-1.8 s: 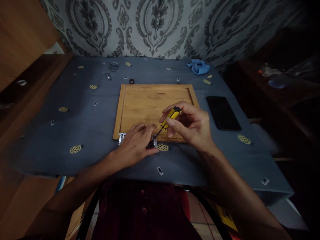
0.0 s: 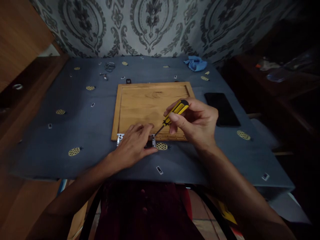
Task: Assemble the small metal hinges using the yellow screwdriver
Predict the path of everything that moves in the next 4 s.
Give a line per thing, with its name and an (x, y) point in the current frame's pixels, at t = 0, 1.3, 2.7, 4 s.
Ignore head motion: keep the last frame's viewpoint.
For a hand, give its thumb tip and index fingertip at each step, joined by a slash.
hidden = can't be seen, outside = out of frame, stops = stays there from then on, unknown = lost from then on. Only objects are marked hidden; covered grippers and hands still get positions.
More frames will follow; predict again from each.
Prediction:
yellow and black screwdriver: (171, 117) (164, 121) (174, 120) (173, 122)
right hand: (165, 116)/(168, 116) (159, 125)/(160, 117) (171, 117)/(179, 119) (173, 120)/(175, 119)

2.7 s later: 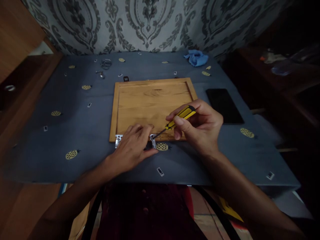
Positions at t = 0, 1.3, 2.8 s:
right hand: (172, 118)/(181, 119) (174, 121)/(176, 119) (183, 118)/(186, 116)

